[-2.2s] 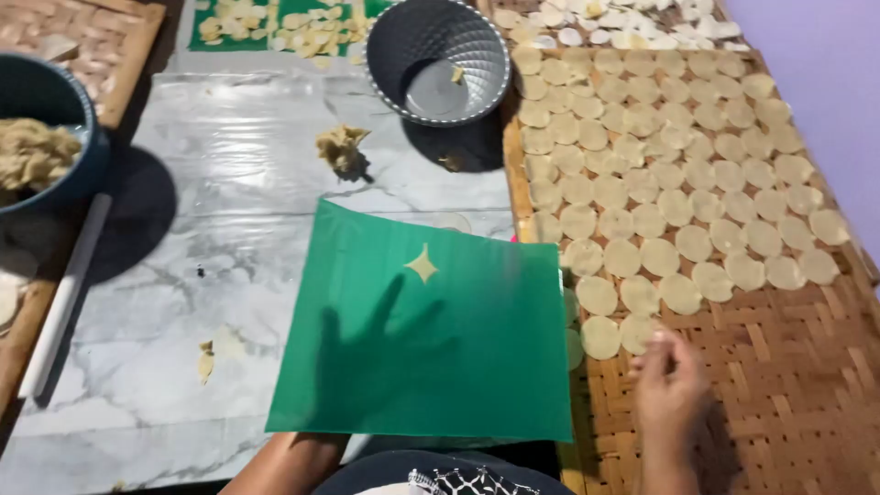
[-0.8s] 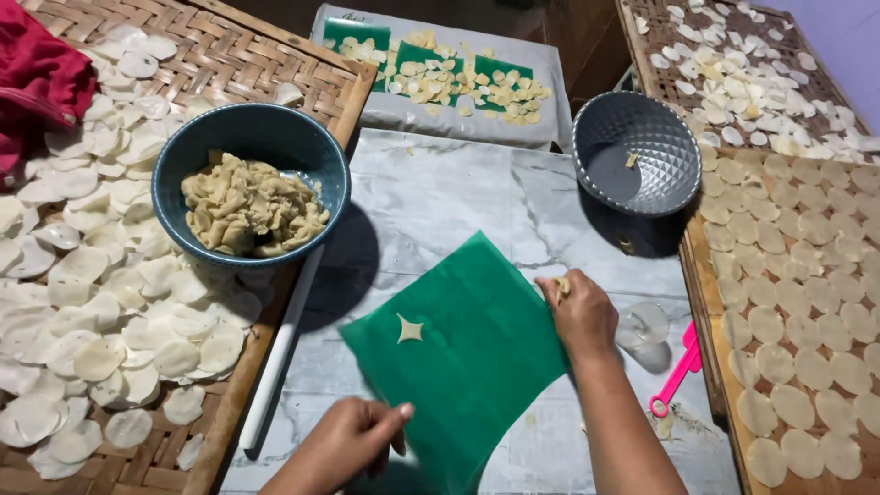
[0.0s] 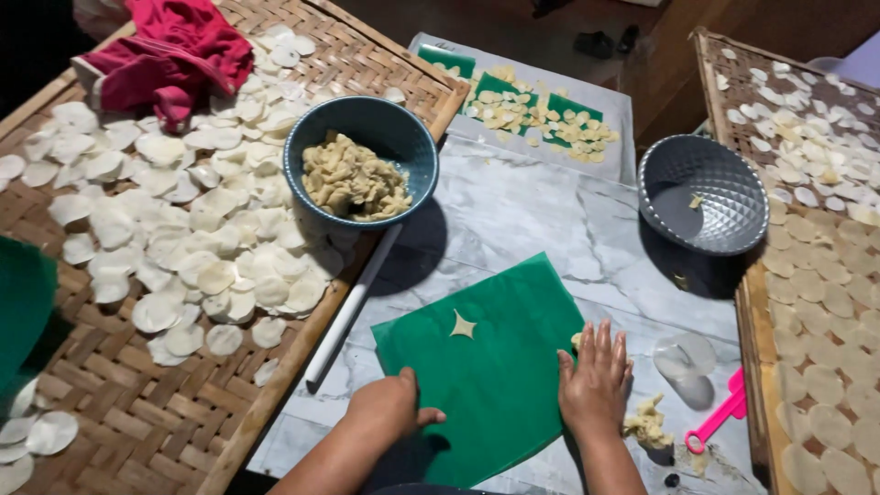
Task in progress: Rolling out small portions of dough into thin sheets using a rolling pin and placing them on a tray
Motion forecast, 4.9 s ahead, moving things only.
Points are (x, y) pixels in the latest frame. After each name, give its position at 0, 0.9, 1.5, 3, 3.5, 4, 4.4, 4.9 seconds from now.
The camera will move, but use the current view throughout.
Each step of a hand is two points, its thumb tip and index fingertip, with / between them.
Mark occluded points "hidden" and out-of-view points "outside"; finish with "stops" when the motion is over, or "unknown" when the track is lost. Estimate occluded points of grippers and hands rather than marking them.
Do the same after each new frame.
green plastic sheet: (481, 368) (508, 385) (498, 386) (547, 334) (553, 342) stops
portion of dough: (577, 340) (597, 362) (602, 355) (540, 327) (539, 338) stops
white rolling pin: (353, 304) (353, 304) (353, 304) (353, 304) (361, 296) (440, 322) (532, 341) (533, 337)
left hand: (438, 420)/(400, 391) (455, 488)/(503, 398) (421, 439)/(476, 418) (471, 381)/(455, 320) (353, 331)/(339, 299) (413, 341)/(418, 322) (522, 332)/(531, 315) (527, 322)/(532, 299)
right hand: (560, 356)/(590, 326) (602, 371)/(607, 354) (588, 362)/(607, 334) (537, 334)/(550, 311) (545, 353)/(556, 331) (573, 332)/(566, 311) (565, 344)/(577, 325) (564, 335)/(573, 357)

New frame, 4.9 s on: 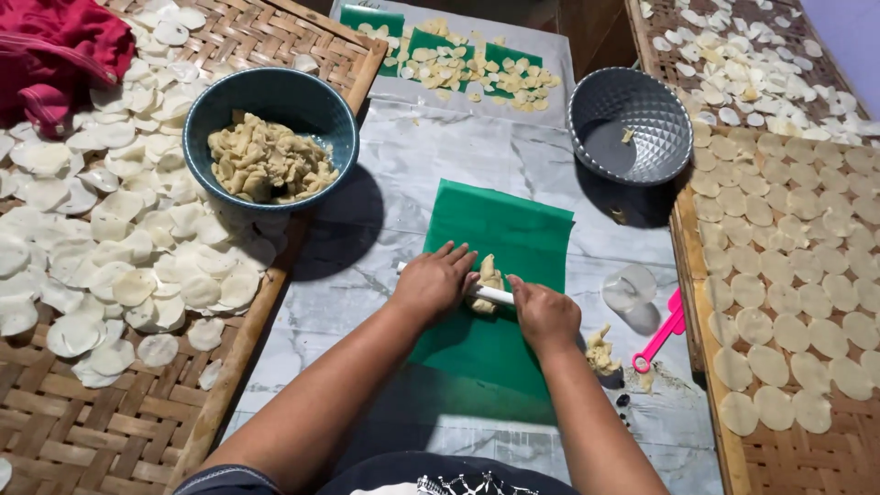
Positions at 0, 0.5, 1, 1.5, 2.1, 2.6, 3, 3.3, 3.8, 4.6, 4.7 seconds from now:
white rolling pin: (480, 290) (489, 276) (484, 270) (481, 280) (476, 301) (476, 314) (475, 313) (470, 312) (467, 292) (477, 317) (479, 326)
left hand: (471, 277)/(474, 253) (487, 262)/(487, 226) (473, 256)/(469, 224) (472, 259)/(469, 229) (467, 285)/(462, 254) (464, 286)/(456, 256) (472, 295)/(459, 251) (478, 384)/(482, 337) (463, 359)/(466, 323) (466, 294)/(459, 260) (461, 316)/(460, 277)
right hand: (510, 283)/(523, 303) (526, 275)/(535, 292) (516, 273)/(528, 290) (515, 282)/(521, 302) (515, 307)/(523, 324) (514, 314)/(519, 338) (509, 320)/(521, 339) (496, 316)/(514, 297) (479, 296)/(508, 258) (491, 289)/(525, 259) (494, 314)/(524, 281)

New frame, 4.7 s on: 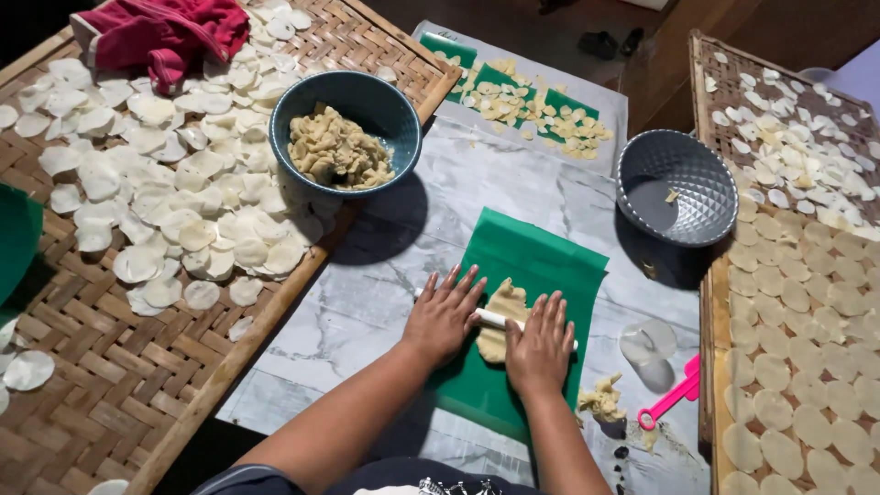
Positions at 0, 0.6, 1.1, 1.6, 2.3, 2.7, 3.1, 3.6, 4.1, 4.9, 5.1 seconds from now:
white rolling pin: (495, 319) (498, 324) (507, 294) (512, 313) (509, 309) (510, 297) (509, 298) (510, 285) (507, 274) (506, 286) (512, 275)
left hand: (478, 315)/(485, 279) (462, 311)/(466, 299) (486, 272)/(489, 248) (491, 283)/(493, 251) (481, 286)/(484, 251) (495, 257)/(490, 230) (488, 262)/(487, 234) (494, 246)/(495, 213) (494, 253)/(496, 224) (489, 277)/(499, 262) (504, 248)/(505, 224)
right hand: (508, 322)/(542, 299) (527, 346)/(532, 334) (537, 297)/(557, 281) (537, 309)/(558, 323) (528, 323)/(557, 294) (533, 292)/(548, 310) (546, 288)/(556, 271) (533, 294)/(537, 285) (525, 259)/(533, 245) (535, 313)/(555, 283) (537, 280)/(567, 259)

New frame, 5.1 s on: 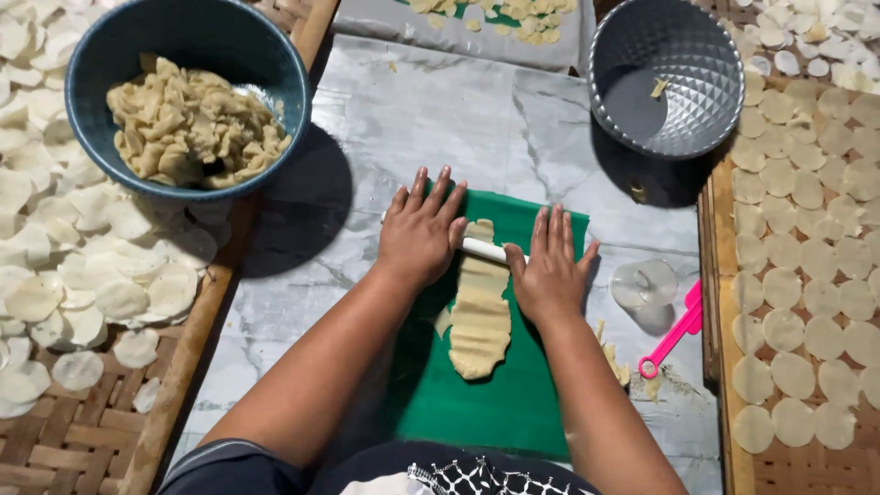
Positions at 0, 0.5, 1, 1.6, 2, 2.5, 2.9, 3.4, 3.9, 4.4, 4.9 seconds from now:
white rolling pin: (480, 247) (485, 258) (476, 260) (474, 264) (479, 302) (493, 289) (472, 316) (454, 292) (473, 325) (499, 299) (487, 323)
left hand: (465, 222)/(463, 186) (443, 259)/(446, 237) (444, 227)/(437, 188) (444, 259)/(444, 248) (466, 293)/(468, 251) (464, 293)/(460, 269) (443, 323)/(437, 283) (430, 262)/(415, 217) (434, 318)/(441, 312) (492, 251)/(487, 210) (460, 316)/(463, 275)
right hand: (510, 247)/(543, 212) (516, 279)/(519, 250) (502, 231)/(526, 197) (505, 284)/(508, 260) (512, 318)/(539, 279) (518, 314)/(526, 295) (495, 313)/(503, 269) (470, 262)/(492, 215) (504, 340)/(499, 316) (526, 279)/(550, 248) (516, 346)/(517, 318)

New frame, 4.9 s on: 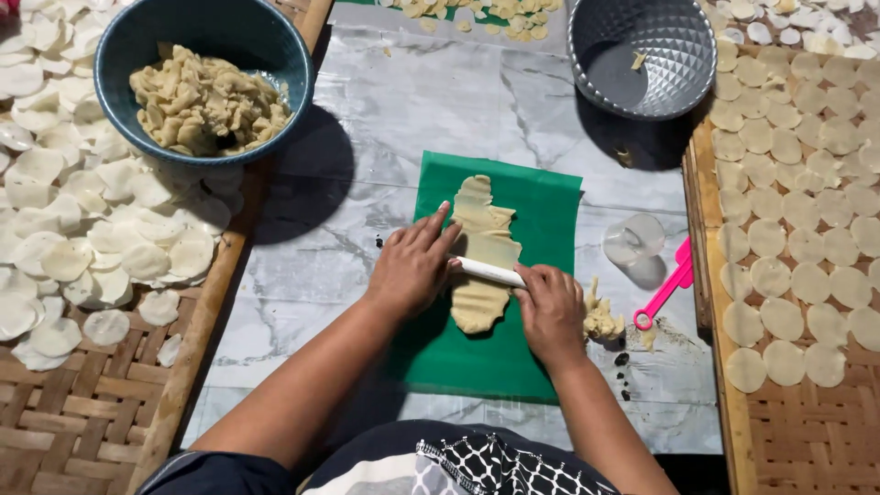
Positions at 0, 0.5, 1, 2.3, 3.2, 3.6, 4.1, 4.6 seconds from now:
white rolling pin: (485, 271) (451, 272) (460, 281) (476, 301) (459, 309) (485, 286) (475, 303) (467, 302)
left hand: (459, 265)/(460, 225) (417, 259)/(404, 219) (429, 285)/(419, 240) (437, 308)/(448, 281) (425, 304)/(434, 294) (479, 250)/(479, 214) (457, 302)/(460, 261) (442, 298)/(434, 255)
right hand: (514, 293)/(514, 266) (471, 255)/(479, 216) (482, 289)/(488, 250) (519, 316)/(515, 290) (494, 328)/(488, 300) (508, 295)/(541, 261) (498, 326)/(521, 286) (490, 312)/(507, 272)

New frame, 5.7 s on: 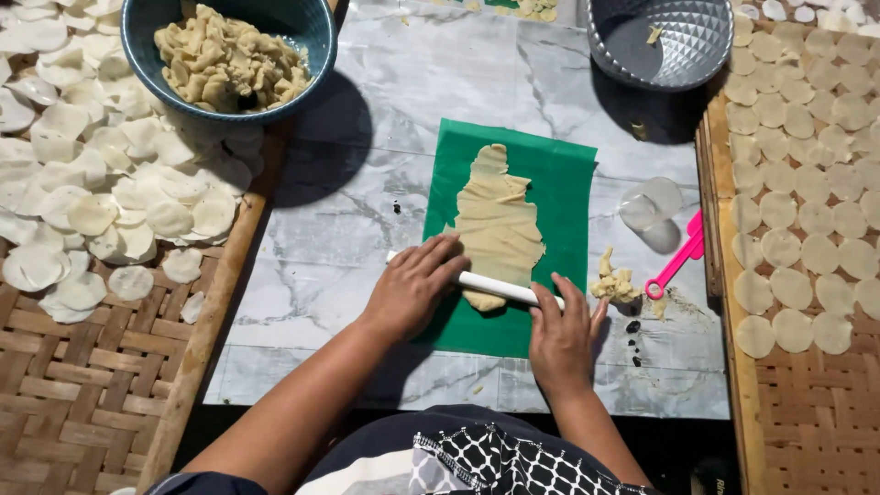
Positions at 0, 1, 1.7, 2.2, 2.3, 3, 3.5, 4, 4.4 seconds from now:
white rolling pin: (484, 283) (501, 275) (444, 256) (463, 304) (466, 307) (480, 284) (476, 296) (474, 294) (469, 307)
left hand: (458, 286)/(469, 256) (488, 273)/(492, 249) (414, 227)/(382, 191) (442, 297)/(445, 284) (458, 301)/(461, 267) (472, 244)/(471, 206) (452, 268)/(451, 224) (447, 278)/(439, 240) (444, 306)/(433, 261)
right hand: (532, 311)/(534, 285) (536, 307)/(539, 284) (458, 224)/(462, 191) (496, 332)/(499, 301) (488, 335)/(511, 298) (516, 318)/(518, 289) (515, 290)/(532, 255) (506, 294)/(525, 257) (500, 323)/(513, 280)

